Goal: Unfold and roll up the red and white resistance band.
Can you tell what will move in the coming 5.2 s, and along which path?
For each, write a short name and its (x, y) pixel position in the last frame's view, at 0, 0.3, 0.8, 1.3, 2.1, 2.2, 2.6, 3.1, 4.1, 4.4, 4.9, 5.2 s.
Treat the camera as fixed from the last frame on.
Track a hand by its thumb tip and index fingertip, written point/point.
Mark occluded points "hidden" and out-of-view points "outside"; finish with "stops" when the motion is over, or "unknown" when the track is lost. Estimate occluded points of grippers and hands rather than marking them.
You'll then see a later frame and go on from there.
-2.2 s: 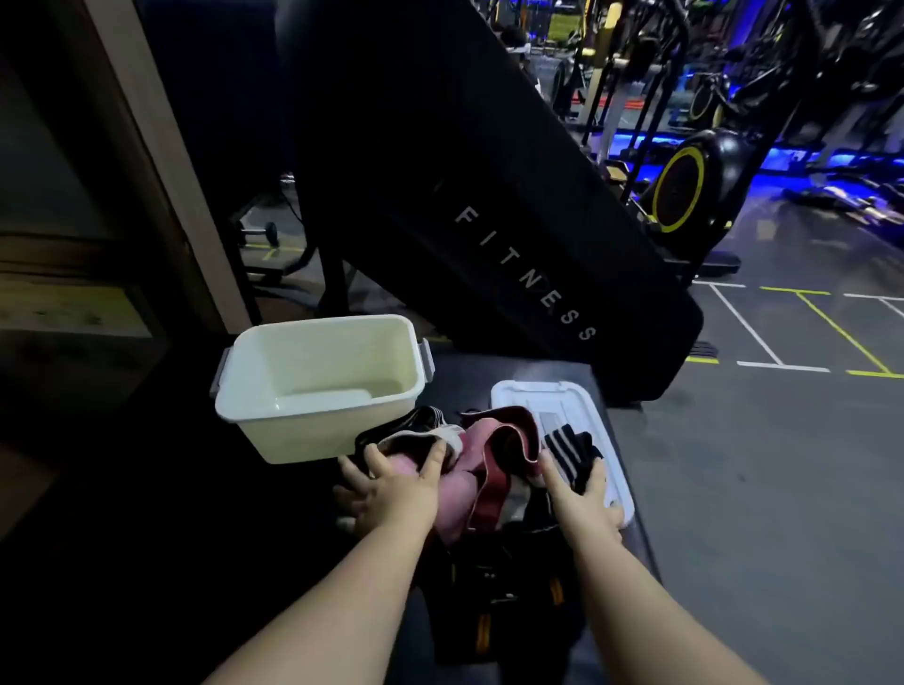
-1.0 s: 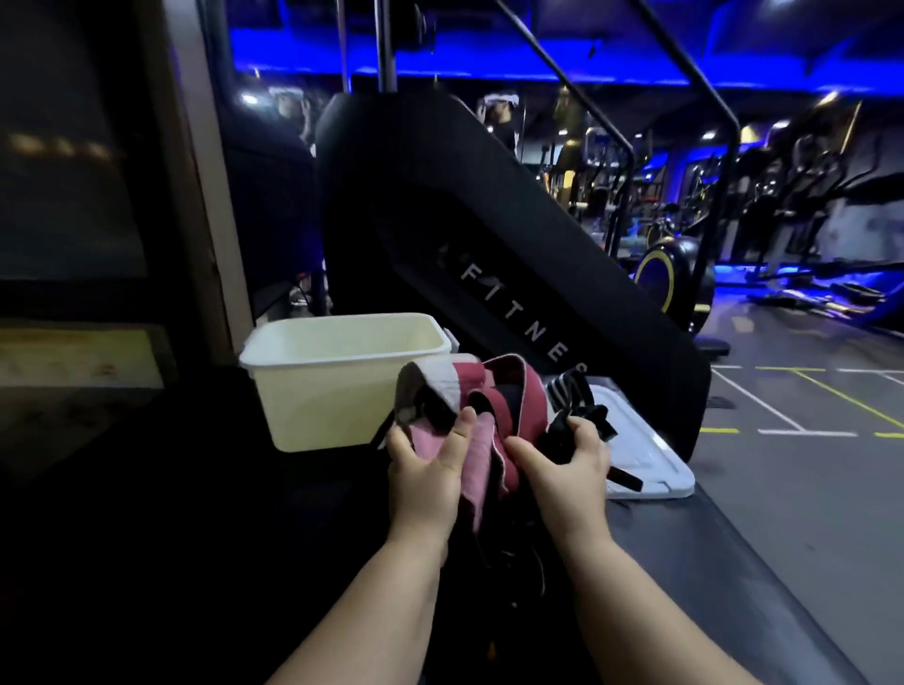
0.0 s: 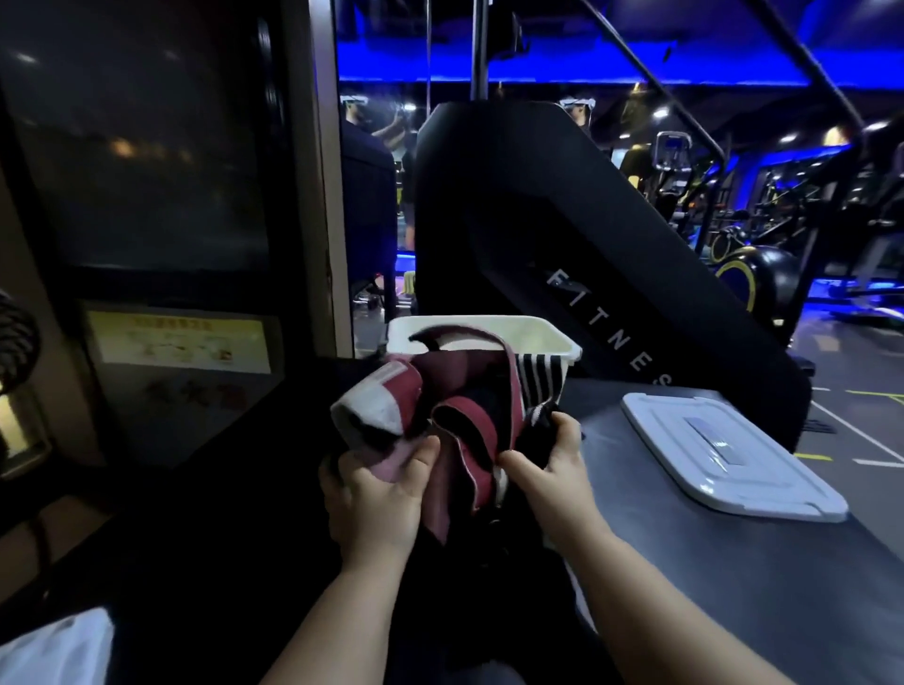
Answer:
red and white resistance band: (473, 424) (510, 431) (507, 425) (480, 419) (484, 430) (481, 434) (489, 430) (541, 411) (546, 423) stops
red and white resistance band: (379, 403) (379, 420) (375, 456) (369, 449) (370, 438) stops
bundle of pink and black straps: (449, 445) (466, 470) (460, 471) (450, 466) (473, 506) (473, 506) (473, 506) (473, 506) (463, 469) (469, 468) (470, 472) (476, 473)
left hand: (442, 433)/(386, 445) (416, 405)/(334, 371) (475, 484)/(415, 431) (451, 437)/(428, 417) (462, 462)/(445, 465) (450, 457)/(444, 460) (455, 443)/(461, 448) (528, 412)/(519, 422) (513, 417)/(504, 407) (539, 427)/(520, 412) (530, 414)/(521, 421) (506, 419)/(477, 403)
right hand: (501, 457)/(535, 411) (538, 464)/(583, 397) (500, 455)/(511, 419) (478, 441)/(491, 414) (518, 438)/(519, 418) (542, 416)/(534, 415) (551, 411)/(553, 397) (542, 414)/(554, 405) (561, 426)/(552, 405) (556, 421)/(540, 404) (535, 417)/(537, 431) (544, 423)/(535, 420)

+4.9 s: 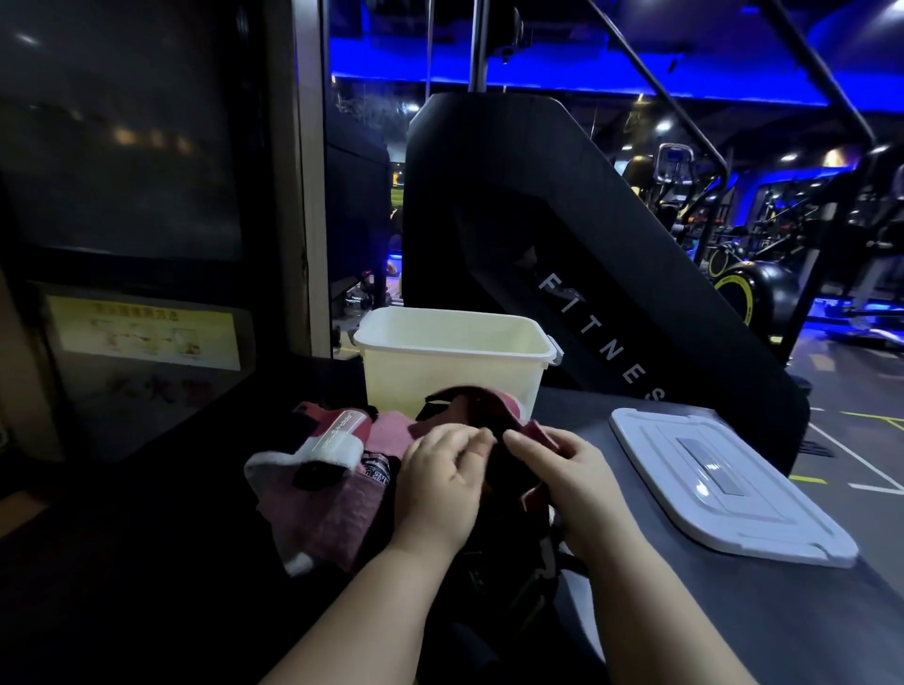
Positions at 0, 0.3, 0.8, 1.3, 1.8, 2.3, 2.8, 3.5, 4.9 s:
red and white resistance band: (520, 438) (521, 436) (533, 448) (554, 448) (600, 449) (697, 486) outside outside outside
bundle of pink and black straps: (424, 494) (436, 493) (452, 491) (467, 490) (474, 485) (478, 490) (439, 487) stops
left hand: (498, 429)/(489, 436) (473, 432)/(443, 413) (469, 422)/(457, 423) (435, 449)/(467, 401) (417, 435)/(440, 409) (512, 393)/(505, 383) (725, 673)/(685, 598) outside outside
right hand: (503, 433)/(505, 449) (514, 441)/(503, 436) (514, 410)/(513, 441) (544, 394)/(551, 436) (614, 383)/(605, 413) (645, 371)/(648, 407) (698, 651)/outside outside outside

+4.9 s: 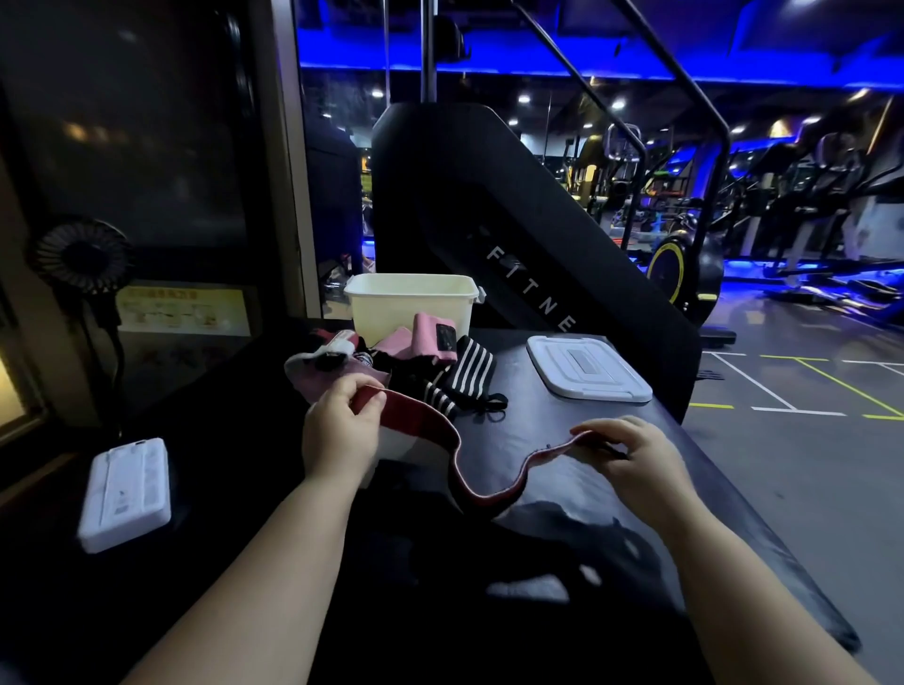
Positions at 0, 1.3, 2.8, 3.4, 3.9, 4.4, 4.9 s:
red and white resistance band: (459, 466) (495, 504) (520, 515) (462, 509) (447, 505) (454, 506) (461, 508)
left hand: (380, 393)/(382, 389) (386, 488)/(454, 450) (486, 524)/(483, 481) (412, 506)/(413, 497) (380, 491)/(384, 461) (563, 496)/(548, 478) (585, 513)/(567, 480)
right hand: (563, 450)/(569, 436) (607, 496)/(582, 490) (601, 503)/(610, 495) (490, 520)/(496, 480) (488, 514)/(493, 478) (611, 510)/(602, 499) (603, 509)/(594, 495)

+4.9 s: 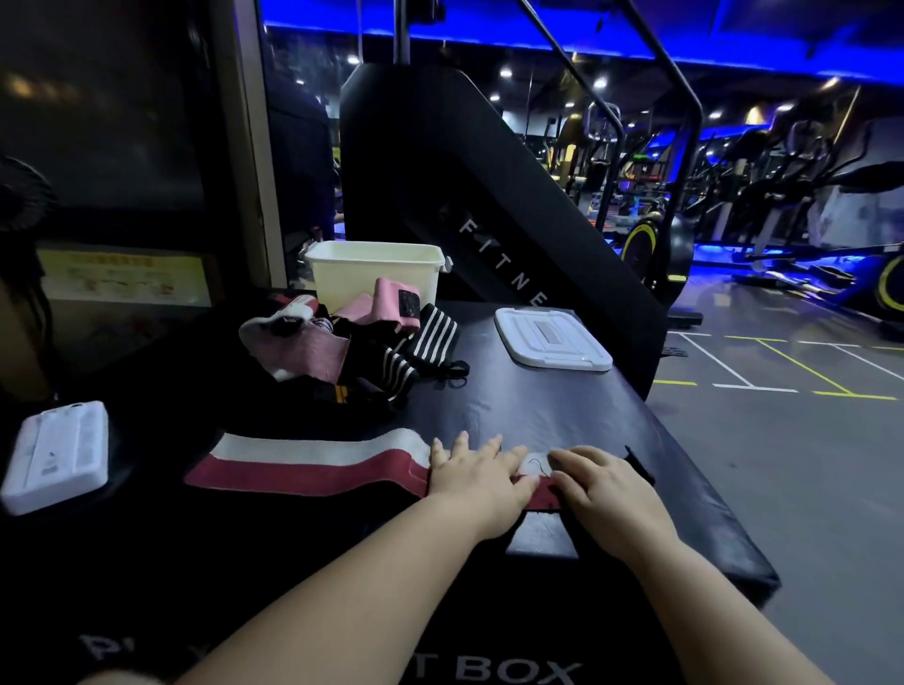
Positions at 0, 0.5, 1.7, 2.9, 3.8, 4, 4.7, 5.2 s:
red and white resistance band: (417, 469) (434, 477) (286, 437) stops
red and white resistance band: (281, 319) (281, 319) (281, 319) (288, 309) (283, 312) (288, 307) (272, 296) (263, 306)
bundle of pink and black straps: (362, 345) (362, 345) (362, 345) (362, 345) (372, 333) (372, 331) (361, 325) (360, 327)
left hand: (536, 470)/(522, 441) (432, 463)/(424, 429) (351, 385)/(341, 394) (277, 302)/(268, 326) (257, 313)/(229, 297) (262, 307)/(255, 285) (287, 294)/(265, 279) (264, 303)/(241, 301)
right hand: (553, 467)/(547, 455) (552, 469)/(549, 452) (422, 405)/(412, 397) (307, 334)/(334, 304) (344, 310)/(356, 308) (344, 313)/(356, 308) (344, 316)/(342, 291) (353, 322)/(344, 303)

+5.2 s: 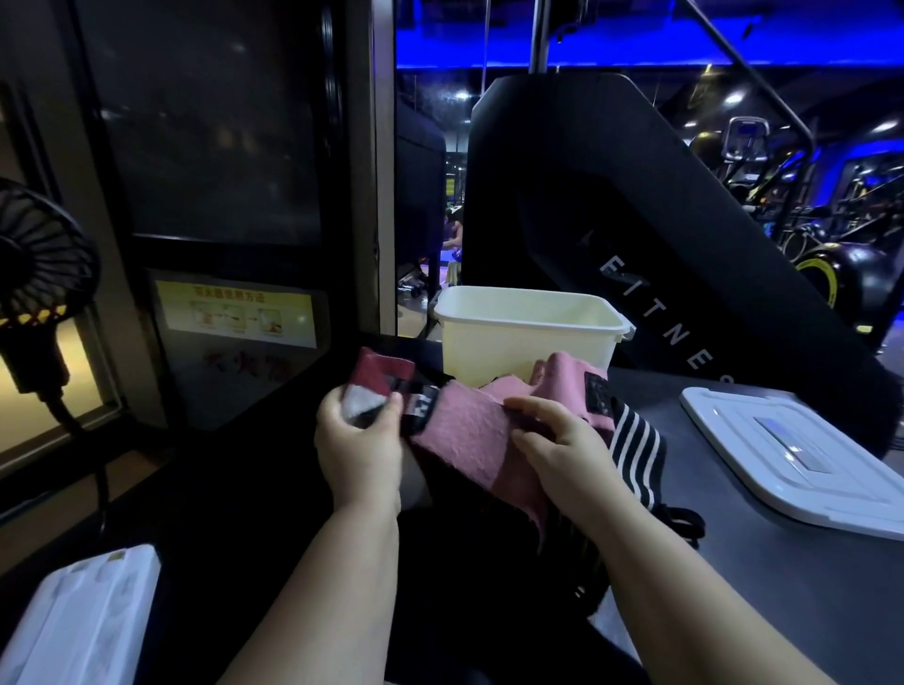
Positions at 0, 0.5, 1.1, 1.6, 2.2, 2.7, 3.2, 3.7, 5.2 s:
red and white resistance band: (384, 395) (378, 392) (470, 406) (500, 407) (482, 379) (488, 380) (571, 505) outside outside
bundle of pink and black straps: (530, 445) (537, 442) (558, 481) stops
left hand: (386, 391)/(355, 386) (378, 378)/(335, 360) (487, 433)/(437, 379) (483, 426)/(443, 398) (404, 358)/(396, 387) (428, 382)/(411, 388) (485, 435)/(487, 432) (594, 605)/(588, 588) outside/(693, 638)
right hand: (516, 433)/(502, 399) (521, 423)/(534, 411) (484, 413)/(503, 343) (516, 426)/(524, 388) (560, 379)/(590, 366) (563, 350)/(587, 339) (689, 460)/(717, 448) outside/(866, 671) outside

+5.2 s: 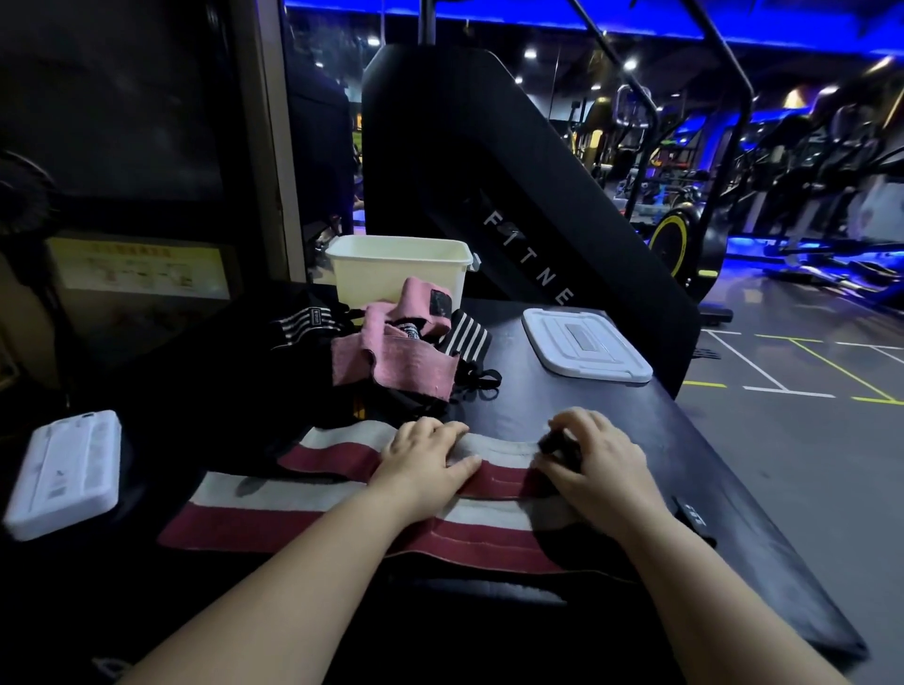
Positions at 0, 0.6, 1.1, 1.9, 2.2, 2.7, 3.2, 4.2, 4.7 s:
red and white resistance band: (445, 459) (478, 460) (480, 458) (480, 462) (480, 459) (482, 448) (477, 462) (443, 447) (441, 447)
left hand: (477, 451)/(465, 420) (464, 434)/(455, 438) (460, 436)/(453, 446) (482, 442)/(456, 453) (471, 433)/(445, 450) (452, 418)/(430, 427) (439, 425)/(412, 434) (590, 513)/(578, 458) (574, 521)/(551, 461)
right hand: (536, 456)/(548, 432) (608, 432)/(609, 422) (617, 428)/(609, 414) (595, 449)/(610, 423) (653, 433)/(646, 416) (649, 451)/(664, 424) (653, 473)/(647, 427) (609, 469)/(599, 437) (581, 484)/(578, 455)

